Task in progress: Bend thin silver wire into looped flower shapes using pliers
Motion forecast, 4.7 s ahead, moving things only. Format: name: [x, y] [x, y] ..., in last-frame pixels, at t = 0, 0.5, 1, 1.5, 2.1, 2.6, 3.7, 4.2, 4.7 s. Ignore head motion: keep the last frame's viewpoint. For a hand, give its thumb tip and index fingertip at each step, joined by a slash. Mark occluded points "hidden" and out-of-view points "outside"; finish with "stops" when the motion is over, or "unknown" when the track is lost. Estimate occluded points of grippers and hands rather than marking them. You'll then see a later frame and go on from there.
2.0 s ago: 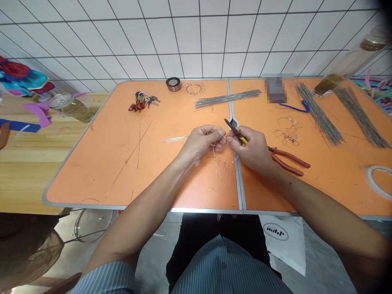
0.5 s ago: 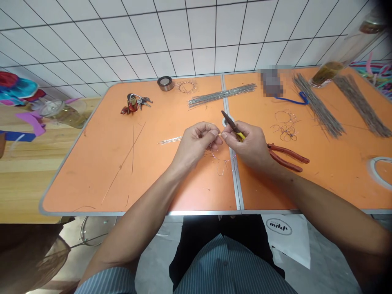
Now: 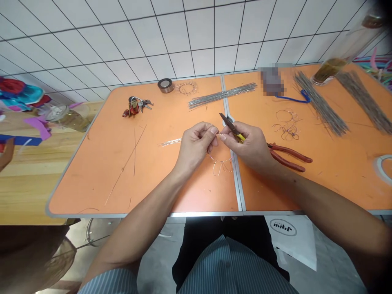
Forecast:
looped silver wire ring: [220, 152] [218, 146] [214, 149] [213, 150] [212, 150] [212, 149] [210, 145] [211, 146] [214, 148]
small yellow-handled pliers: [235, 131] [239, 125] [233, 135] [232, 137] [231, 136] [231, 137] [225, 153] [224, 163] [226, 163]
left hand: [222, 125]/[216, 138] [218, 122]/[213, 133] [220, 126]/[213, 138] [222, 126]/[212, 141] [222, 127]/[211, 141] [222, 127]/[211, 142] [206, 114]/[208, 129] [207, 117]/[209, 129] [214, 127]/[211, 131]
right hand: [222, 136]/[224, 139] [234, 126]/[239, 138] [230, 138]/[240, 144] [229, 138]/[240, 145] [230, 138]/[237, 143] [229, 138]/[237, 145] [224, 154]/[230, 156] [228, 162]/[227, 160] [276, 148]/[268, 151]

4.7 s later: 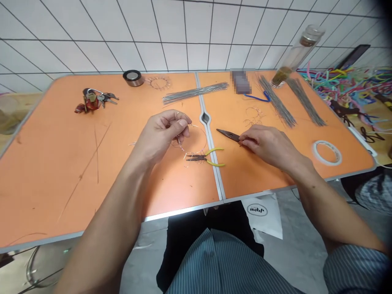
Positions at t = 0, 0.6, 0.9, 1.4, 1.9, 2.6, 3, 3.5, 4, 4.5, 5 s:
looped silver wire ring: [192, 141] [186, 138] [182, 133] [185, 134] [188, 133] [189, 132] [189, 133] [191, 133] [193, 135] [194, 141] [194, 140]
left hand: [190, 120]/[188, 125] [184, 117]/[180, 120] [176, 102]/[176, 116] [176, 100]/[178, 115] [179, 105]/[182, 117] [185, 110]/[187, 116] [191, 117]/[187, 118] [184, 105]/[188, 116] [189, 110]/[193, 120] [194, 116]/[198, 130] [190, 112]/[194, 121]
right hand: [247, 139]/[241, 143] [235, 149]/[232, 154] [220, 153]/[219, 160] [195, 139]/[199, 140] [199, 135]/[203, 138] [202, 131]/[204, 134] [199, 126]/[200, 129] [199, 119]/[198, 123] [198, 121]/[198, 127] [196, 126]/[197, 131] [200, 127]/[197, 129]

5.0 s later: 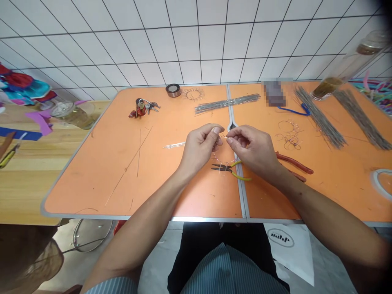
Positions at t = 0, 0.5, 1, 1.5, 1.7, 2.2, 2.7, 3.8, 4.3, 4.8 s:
left hand: [224, 126]/[225, 134] [224, 124]/[224, 134] [222, 123]/[222, 135] [223, 124]/[221, 137] [225, 125]/[222, 138] [224, 124]/[222, 136] [224, 124]/[223, 136] [230, 133]/[223, 140] [229, 136]/[225, 142] [227, 138]/[226, 143]

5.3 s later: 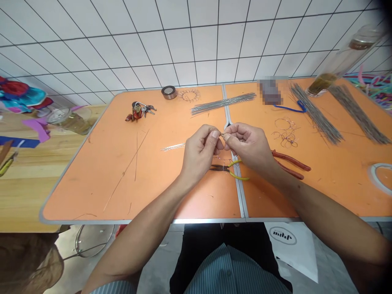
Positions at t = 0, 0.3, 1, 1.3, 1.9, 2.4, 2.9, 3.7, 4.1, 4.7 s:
looped silver wire ring: [223, 154] [223, 153] [221, 153] [222, 148] [220, 145] [215, 141] [208, 134] [206, 137] stops
large red-handled pliers: [278, 158] [278, 158] [278, 158] [276, 157] [273, 157] [268, 147] [233, 139] [228, 138] [227, 139] [227, 141]
left hand: [221, 130]/[220, 141] [222, 128]/[221, 141] [220, 126]/[216, 139] [219, 126]/[214, 136] [211, 121]/[210, 132] [206, 116]/[205, 129] [190, 111]/[192, 122] [193, 112]/[193, 124] [192, 113]/[193, 125] [194, 116]/[194, 126]
right hand: [223, 138]/[224, 138] [223, 141]/[225, 140] [223, 143]/[222, 141] [240, 137]/[237, 131] [279, 162]/[278, 154] [265, 154]/[263, 162] [239, 144]/[231, 146] [238, 145]/[230, 140] [235, 143]/[229, 141] [231, 147]/[233, 152]

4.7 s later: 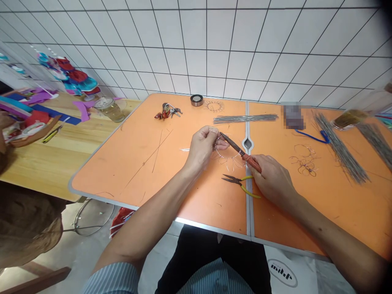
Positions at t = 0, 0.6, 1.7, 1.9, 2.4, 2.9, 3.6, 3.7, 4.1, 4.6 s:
large red-handled pliers: [245, 156] [245, 156] [246, 157] [246, 157] [247, 157] [248, 158] [248, 155] [248, 155] [249, 157] [270, 145]
left hand: [220, 127]/[219, 136] [222, 125]/[219, 136] [224, 123]/[220, 135] [225, 123]/[221, 136] [225, 124]/[221, 136] [226, 123]/[221, 136] [224, 121]/[221, 134] [225, 121]/[221, 134] [226, 123]/[222, 136] [230, 125]/[226, 138]
right hand: [248, 162]/[248, 167] [248, 161]/[247, 166] [246, 164]/[245, 168] [245, 164]/[245, 168] [245, 164]/[251, 172] [245, 164]/[252, 173] [246, 164]/[243, 166] [247, 164]/[243, 166] [248, 162]/[246, 167] [259, 153]/[260, 154]

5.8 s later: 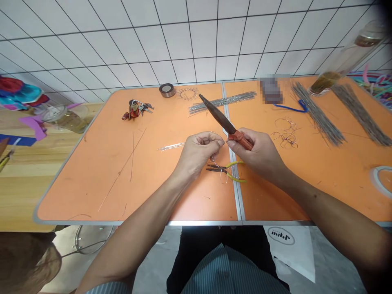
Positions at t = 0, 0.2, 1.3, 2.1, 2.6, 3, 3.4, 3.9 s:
looped silver wire ring: [220, 158] [220, 158] [222, 156] [229, 156] [234, 158] stops
large red-handled pliers: [234, 134] [233, 134] [232, 137] [237, 131] [240, 130] [241, 129] [237, 133] [237, 131]
left hand: [224, 142]/[221, 146] [224, 142]/[221, 146] [224, 144]/[221, 147] [226, 133]/[224, 138] [228, 134]/[222, 143] stops

